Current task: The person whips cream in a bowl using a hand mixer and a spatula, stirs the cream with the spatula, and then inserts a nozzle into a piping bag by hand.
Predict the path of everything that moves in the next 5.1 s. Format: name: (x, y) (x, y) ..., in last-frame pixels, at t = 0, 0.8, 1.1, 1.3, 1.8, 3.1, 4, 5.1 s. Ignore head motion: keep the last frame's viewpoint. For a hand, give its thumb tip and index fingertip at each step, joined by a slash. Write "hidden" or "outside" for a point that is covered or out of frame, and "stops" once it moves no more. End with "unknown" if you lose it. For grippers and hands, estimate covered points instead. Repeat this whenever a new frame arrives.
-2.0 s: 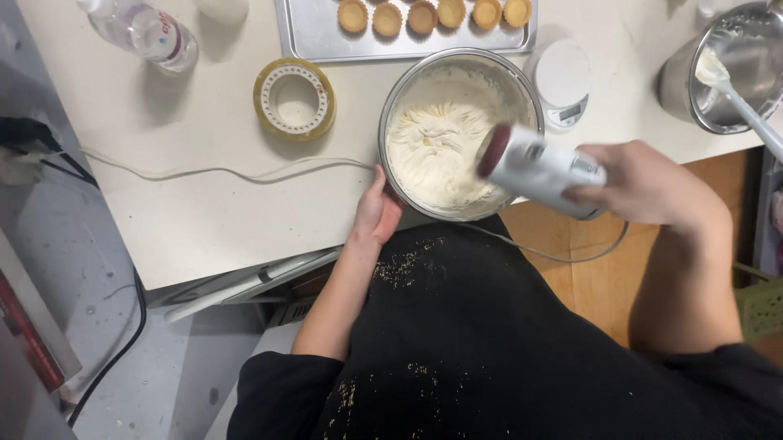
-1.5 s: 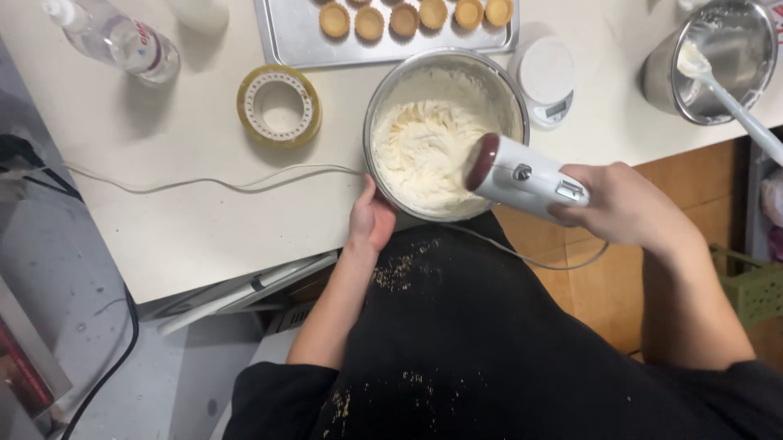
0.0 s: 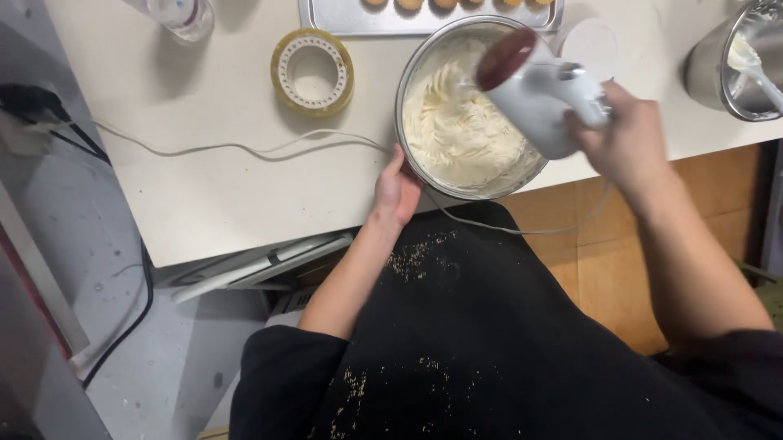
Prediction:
white and maroon hand mixer: (541, 95) (542, 134) (533, 138) (558, 125) (560, 133) (548, 132) (199, 198) (223, 206)
large steel bowl of whipped cream: (477, 108) (479, 109) (478, 108) (477, 107) (476, 108) (497, 90) stops
left hand: (397, 144)/(421, 138) (394, 142)/(414, 135) (393, 142)/(413, 137) (394, 140)/(413, 136) (395, 141)/(417, 140) (507, 124)/(577, 146) (227, 259)/(247, 260) (271, 249)/(269, 244)
right hand: (568, 114)/(578, 99) (567, 167)/(571, 152) (563, 161)/(570, 148) (583, 143)/(584, 147) (636, 123)/(601, 151) (552, 222)/(566, 176) (533, 173)/(526, 167) outside

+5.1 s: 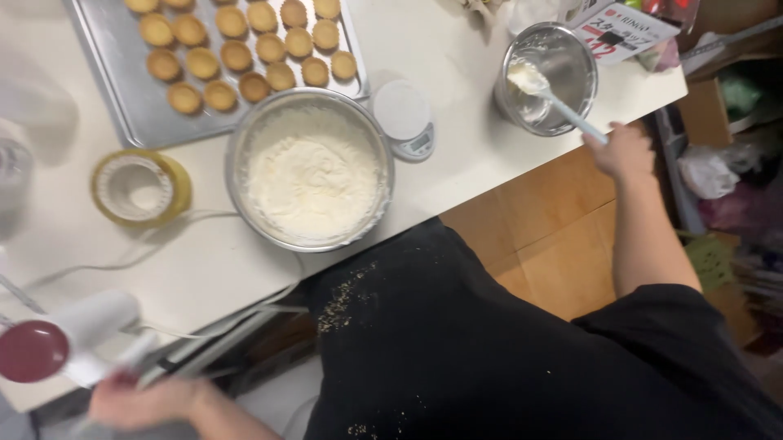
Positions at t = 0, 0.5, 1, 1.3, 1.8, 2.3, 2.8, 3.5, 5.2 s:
large steel bowl of whipped cream: (311, 170) (311, 170) (309, 172) (291, 171) (311, 171) (312, 171) (310, 171) (312, 172) (314, 161)
light blue spatula: (557, 103) (592, 71) (272, 140) (306, 115) (348, 234) (349, 209) (337, 189) (330, 227) hidden
left hand: (94, 382)/(102, 374) (242, 248)/(257, 233) (234, 216)/(252, 202) (228, 228)/(248, 214) (243, 226)/(261, 212) (246, 232)/(264, 218) (246, 232)/(267, 219) (248, 232)/(267, 219) (248, 208)/(267, 197)
right hand: (583, 136)/(612, 122) (619, 140)/(615, 150) (341, 97)/(307, 97) (353, 90)/(344, 82) (384, 245)/(385, 244) (397, 214)/(390, 218) (383, 195)/(383, 199) (382, 238)/(366, 223) (210, 143)/(205, 131)

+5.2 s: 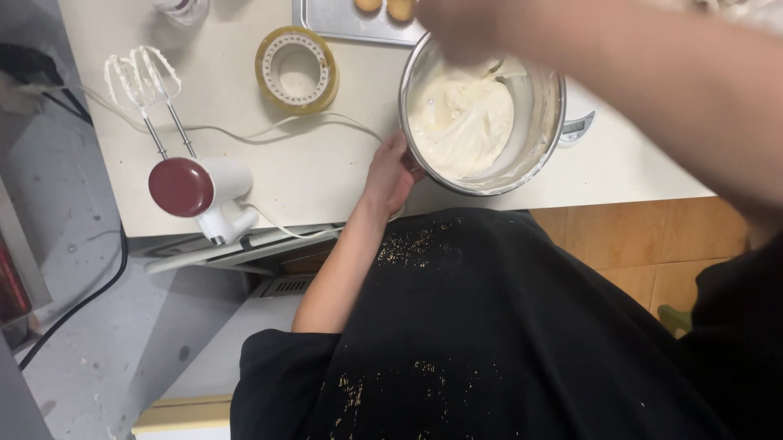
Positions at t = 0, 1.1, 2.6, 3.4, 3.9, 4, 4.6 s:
large steel bowl of whipped cream: (482, 108) (479, 107) (473, 113) (475, 113) (487, 105) (491, 112) (491, 124)
light blue spatula: hidden (541, 120) (486, 140) (533, 166) (560, 144) (553, 171) (529, 161)
left hand: (400, 131)/(418, 127) (394, 144)/(411, 135) (390, 154)/(405, 147) (390, 145)/(408, 136) (403, 127)/(421, 123) (405, 131)/(424, 127) (403, 144)/(421, 139)
right hand: (442, 51)/(441, 38) (589, 146)/(592, 149) (535, 185)/(517, 160) (589, 196)/(573, 179) (601, 155)/(595, 159) (591, 186)/(582, 185) (563, 201)/(565, 186)

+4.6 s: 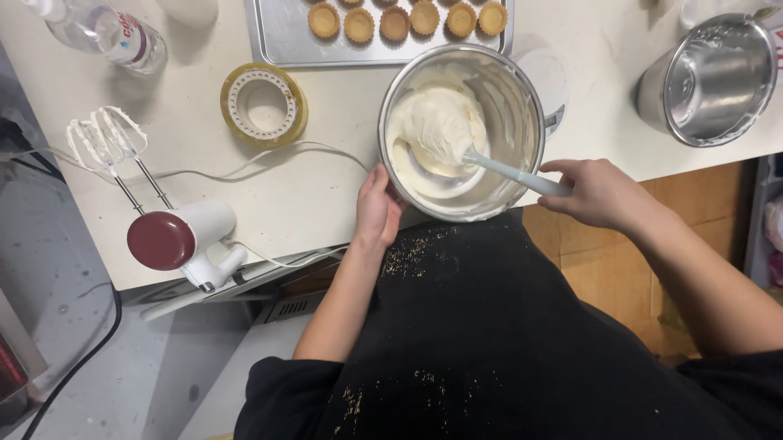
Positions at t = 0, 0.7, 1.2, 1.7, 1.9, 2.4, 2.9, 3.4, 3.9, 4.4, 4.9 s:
large steel bowl of whipped cream: (461, 132) (457, 130) (453, 129) (452, 126) (450, 125) (448, 126) (449, 123) (436, 125) stops
light blue spatula: (502, 169) (510, 143) (541, 170) (615, 190) (583, 161) (568, 182) (638, 166) (727, 119) (688, 131) stops
left hand: (378, 163)/(395, 155) (374, 164)/(390, 155) (370, 161)/(388, 153) (370, 162)/(388, 152) (370, 162)/(389, 153) (368, 162)/(388, 152) (366, 157)/(384, 147) (346, 167)/(355, 168) (520, 178)/(522, 182) outside outside
right hand: (542, 201)/(542, 184) (567, 170)/(564, 184) (591, 198)/(598, 202) (685, 227)/(697, 226) (666, 223)/(664, 199) (655, 229)/(618, 205) (693, 234)/(697, 201) (720, 174)/(701, 179) (636, 270)/(628, 274) (622, 337)/(609, 337) (717, 325)/(702, 325)

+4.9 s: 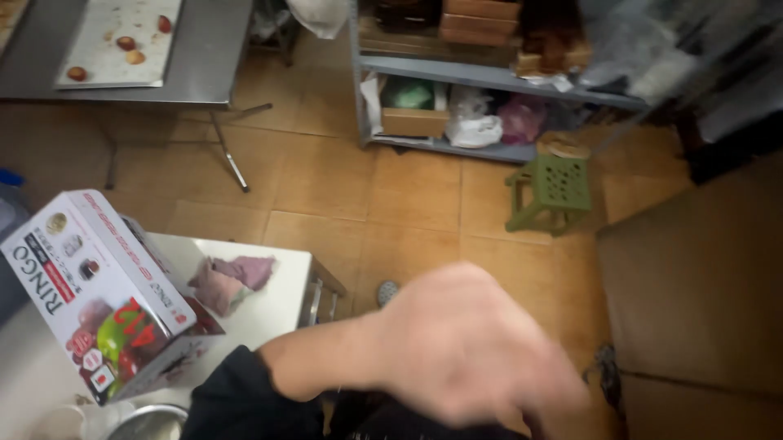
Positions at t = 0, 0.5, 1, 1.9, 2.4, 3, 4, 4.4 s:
left hand: (503, 372)/(521, 368) (387, 187)/(379, 171) (308, 311)/(296, 313) outside outside outside outside outside
right hand: (489, 366)/(491, 373) (422, 192)/(427, 200) (279, 207)/(290, 211) outside outside outside outside outside

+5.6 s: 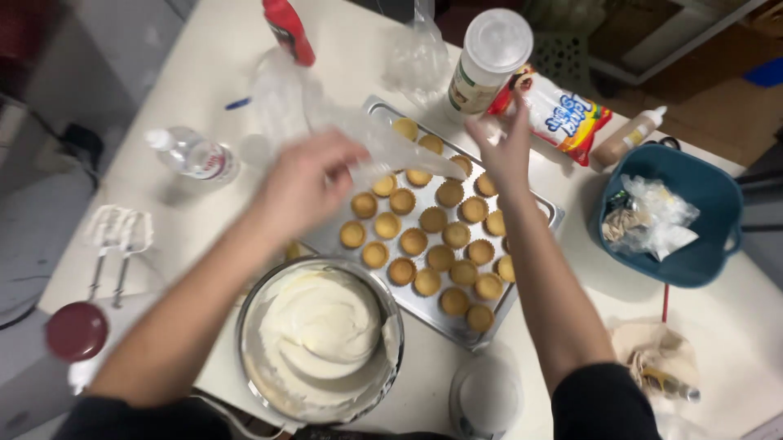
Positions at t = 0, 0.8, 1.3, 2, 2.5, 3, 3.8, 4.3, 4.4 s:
clear plastic piping bag: (355, 132) outside outside outside outside outside outside outside outside
left hand: (341, 174)/(362, 158) outside outside outside outside outside outside outside outside
right hand: (467, 122)/(507, 86) outside outside outside outside outside outside outside outside

